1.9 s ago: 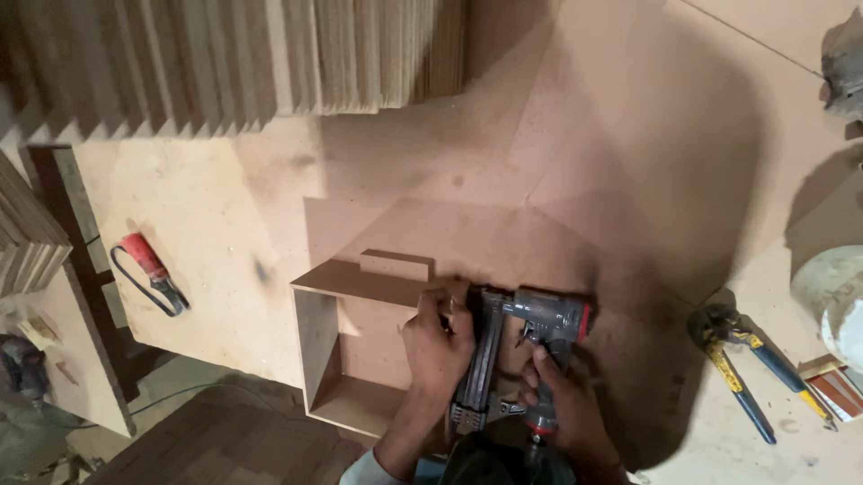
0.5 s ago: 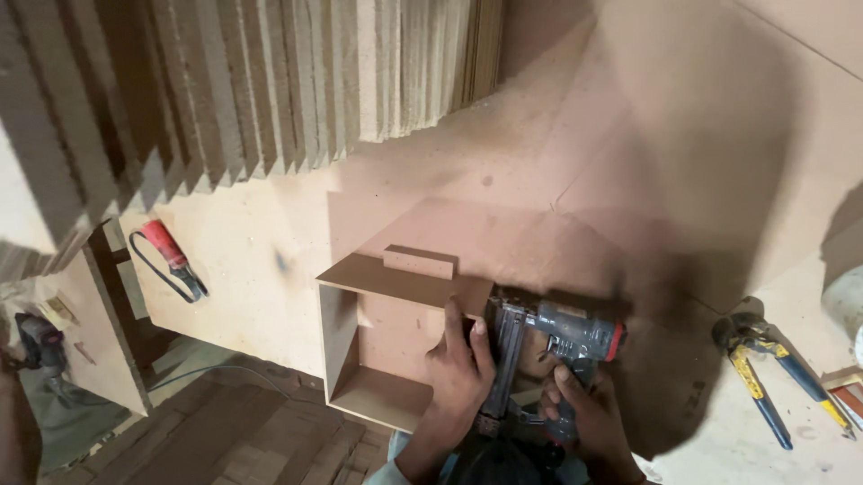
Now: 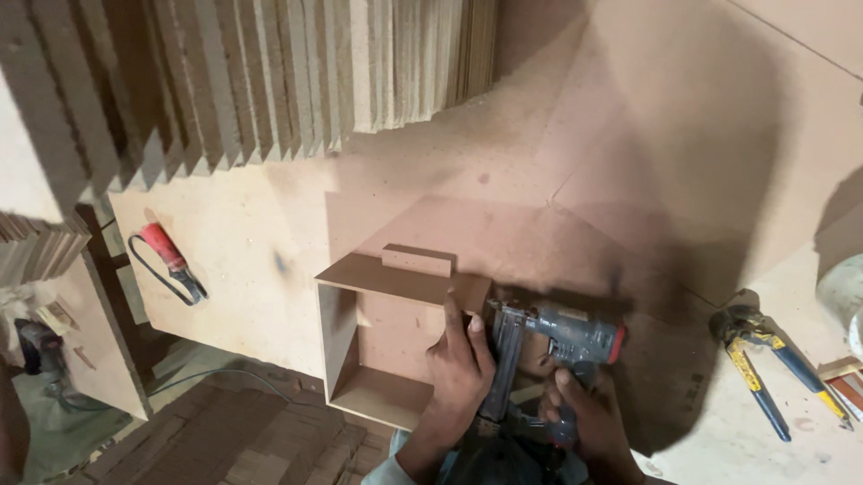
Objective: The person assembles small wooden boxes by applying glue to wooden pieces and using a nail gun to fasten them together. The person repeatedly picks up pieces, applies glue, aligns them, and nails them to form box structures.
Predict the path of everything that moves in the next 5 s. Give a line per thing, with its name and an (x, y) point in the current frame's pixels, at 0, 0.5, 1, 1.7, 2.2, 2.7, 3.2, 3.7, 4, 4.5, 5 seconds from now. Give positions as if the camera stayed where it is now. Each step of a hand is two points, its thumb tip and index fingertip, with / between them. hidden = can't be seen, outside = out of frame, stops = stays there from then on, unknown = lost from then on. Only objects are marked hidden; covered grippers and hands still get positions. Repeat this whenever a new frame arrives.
grey and red pneumatic nail gun: (556, 354) (563, 362) (562, 360) (598, 277) (548, 241) (551, 236) (550, 242) (545, 249) (546, 249) (553, 248) (556, 242)
left hand: (474, 321)/(448, 290) (476, 326)/(422, 296) (480, 323)/(434, 294) (484, 336)/(434, 305) (494, 338)/(454, 302) (494, 336)/(456, 300) (494, 333)/(456, 298) stops
right hand: (558, 374)/(550, 368) (562, 387)/(555, 379) (562, 383)/(550, 371) (612, 300)/(614, 299) (550, 243)/(560, 224) (555, 238)/(563, 214) (561, 243)/(563, 220) (551, 262)/(550, 234) (554, 259)/(551, 237) (575, 254)/(575, 251) (579, 249)/(581, 240)

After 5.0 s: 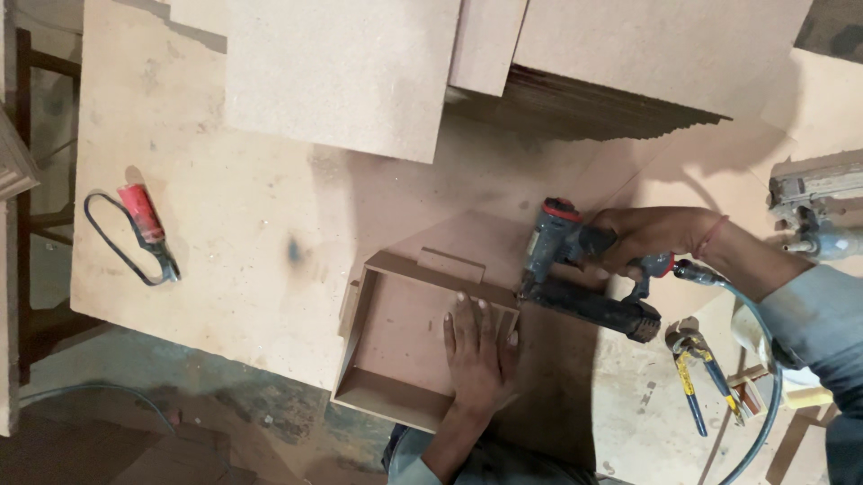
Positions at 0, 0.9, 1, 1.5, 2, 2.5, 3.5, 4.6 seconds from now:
grey and red pneumatic nail gun: (580, 267) (503, 244) (488, 236) (455, 217) (443, 216) (453, 222) stops
open wooden box frame: (423, 342) (427, 350) (421, 352) (413, 333) (412, 313) (413, 311) (422, 318) (417, 322)
left hand: (510, 337)/(482, 301) (386, 284)/(389, 252) (384, 286)/(385, 252) (380, 264)/(380, 254) (373, 267)/(372, 260) (371, 267)/(371, 259) (382, 268)/(362, 266) (378, 292)/(372, 267)
right hand: (602, 272)/(597, 268) (509, 260)/(527, 259) (494, 253)/(510, 253) (475, 225)/(470, 227) (455, 216)/(459, 214) (469, 220)/(465, 217) (471, 233)/(468, 237) (474, 232)/(478, 235)

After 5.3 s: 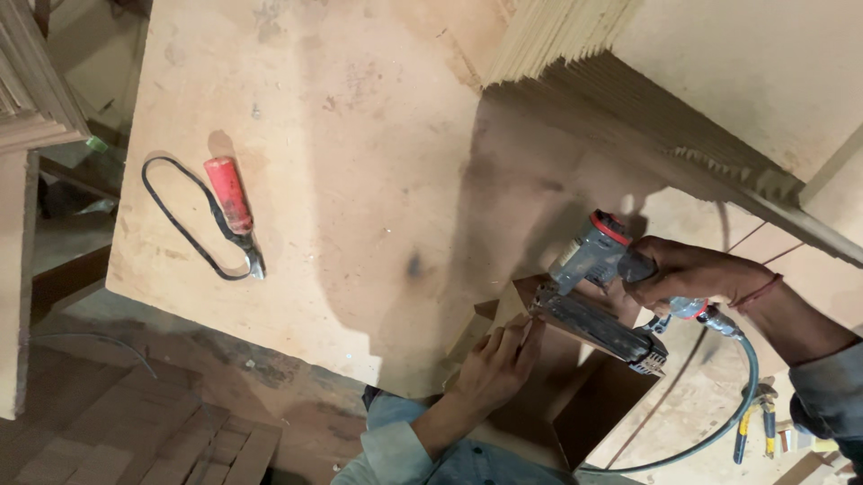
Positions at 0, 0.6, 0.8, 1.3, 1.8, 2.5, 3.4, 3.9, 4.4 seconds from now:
grey and red pneumatic nail gun: (603, 283) (617, 280) (630, 298) (422, 312) (444, 302) (454, 311) (455, 325) (460, 442) outside
open wooden box frame: (556, 375) (550, 380) (554, 393) (548, 403) stops
left hand: (528, 346)/(537, 314) (527, 347)/(534, 315) (518, 340)/(523, 310) (380, 259)/(407, 250) (422, 272)/(462, 263) (425, 270)/(459, 268) (422, 282)/(456, 285) (408, 380)/(452, 356) (434, 399)/(446, 391)
right hand: (634, 299)/(627, 284) (649, 303)/(626, 281) (651, 308)/(615, 303) (360, 337)/(431, 299) (394, 319)/(459, 304) (393, 330)/(467, 317) (389, 351)/(464, 335) outside/(472, 476) outside

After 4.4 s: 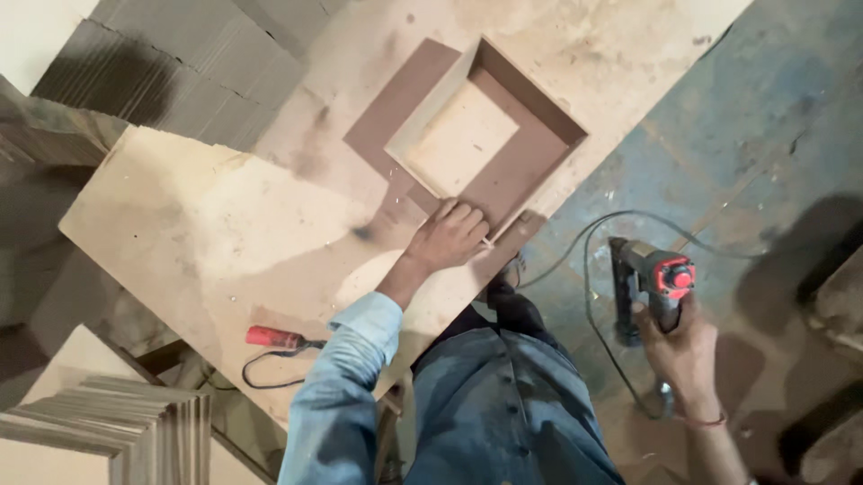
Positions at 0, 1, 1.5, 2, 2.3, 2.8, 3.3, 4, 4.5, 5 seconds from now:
grey and red pneumatic nail gun: (653, 286) (508, 291) (506, 289) (506, 290) (506, 291) (508, 292) (508, 301) (467, 286) stops
open wooden box frame: (485, 139) (472, 165) (472, 157) stops
left hand: (486, 247)/(475, 233) (486, 246)/(498, 238) (481, 242)/(515, 229) (490, 247)/(521, 214) (493, 245)/(521, 217) (489, 237)/(521, 216) (453, 237)/(462, 207) (444, 270)/(434, 256) stops
right hand: (639, 309)/(660, 293) (523, 282)/(501, 286) (519, 287)/(500, 290) (516, 292)/(500, 293) (515, 293)/(500, 294) (515, 296)/(503, 295) (500, 323)/(512, 283) (433, 322)/(469, 283) (435, 328)/(471, 286) (433, 325)/(457, 293)

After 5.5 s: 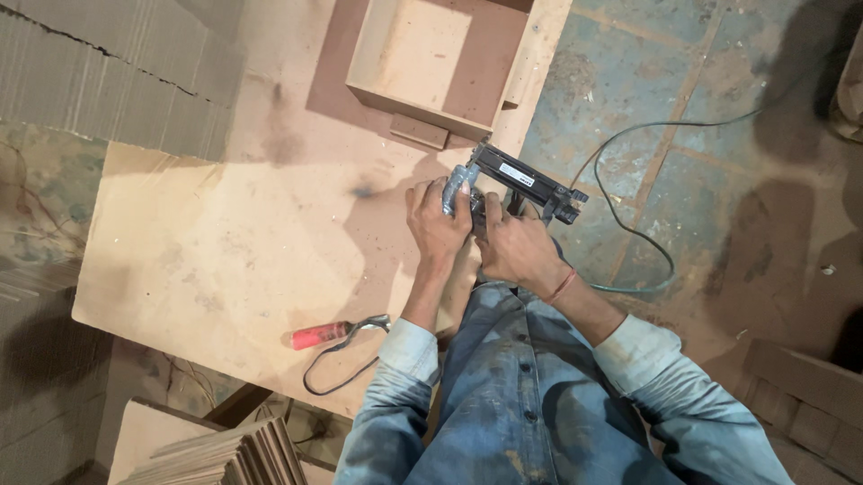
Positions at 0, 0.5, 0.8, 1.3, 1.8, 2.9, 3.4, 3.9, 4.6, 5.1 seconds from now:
grey and red pneumatic nail gun: (496, 186) (571, 141) outside outside hidden outside stops
open wooden box frame: (440, 63) (440, 63) (452, 39) (450, 25) (397, 67) (382, 357) (343, 369) stops
red-handled scraper with black strap: (328, 337) (328, 337) (328, 337) (328, 337) (328, 337) (383, 94) outside outside hidden hidden
left hand: (462, 186)/(450, 179) (445, 152)/(437, 147) (446, 110)/(415, 117) (447, 116)/(415, 120) (445, 166)/(400, 194) (433, 398)/(423, 414) unknown
right hand: (479, 241)/(492, 195) (592, 162)/(613, 114) outside outside (449, 11)/(433, 13) (394, 112)/(385, 121) outside outside outside outside

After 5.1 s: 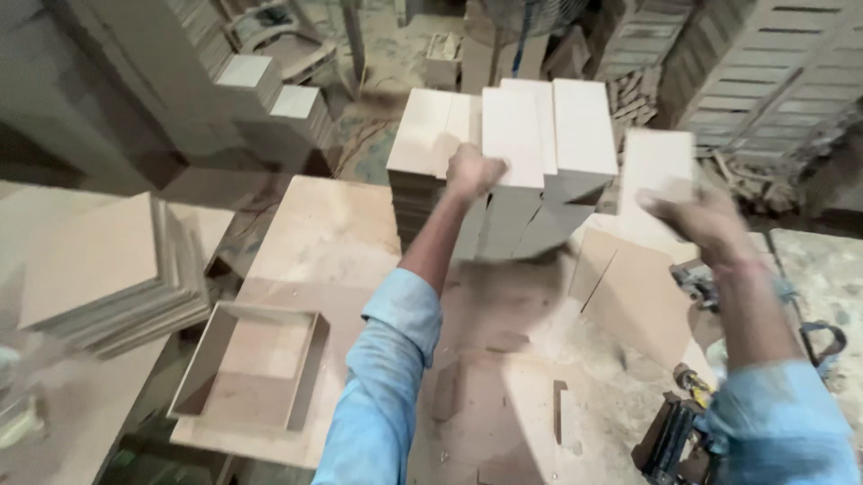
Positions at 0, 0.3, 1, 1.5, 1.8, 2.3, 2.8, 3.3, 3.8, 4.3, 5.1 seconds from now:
rectangular wooden panel: (657, 186) (643, 308) (466, 477) outside (504, 474) (529, 456) (465, 453) (509, 441) (519, 433) (490, 416) (459, 424)
rectangular wooden panel: (512, 137) (481, 235) (461, 476) outside (501, 472) (522, 455) (459, 452) (503, 441) (511, 433) (485, 415) (454, 421)
wooden glue spreader stick: (822, 463) (822, 463) (822, 463) (822, 463) (822, 463) (822, 463) (798, 380) (755, 372) (731, 373) (524, 397) (496, 469)
left hand: (515, 159)/(492, 160) (492, 279)/(461, 254) outside/(452, 428) outside/(470, 458) outside/(494, 450) outside/(516, 445) (480, 473)/(449, 428) outside/(495, 431) (524, 484)/(518, 428) (496, 462)/(496, 403) (455, 468)/(455, 405)
right hand: (644, 203)/(651, 194) (651, 326)/(633, 312) (504, 474)/(491, 423) (488, 457)/(490, 416) (512, 458)/(512, 417) (536, 461)/(536, 399) (782, 372)/(796, 353) (768, 376)/(767, 376) (759, 405)/(747, 396) (535, 429)/(533, 401) outside/(522, 465)

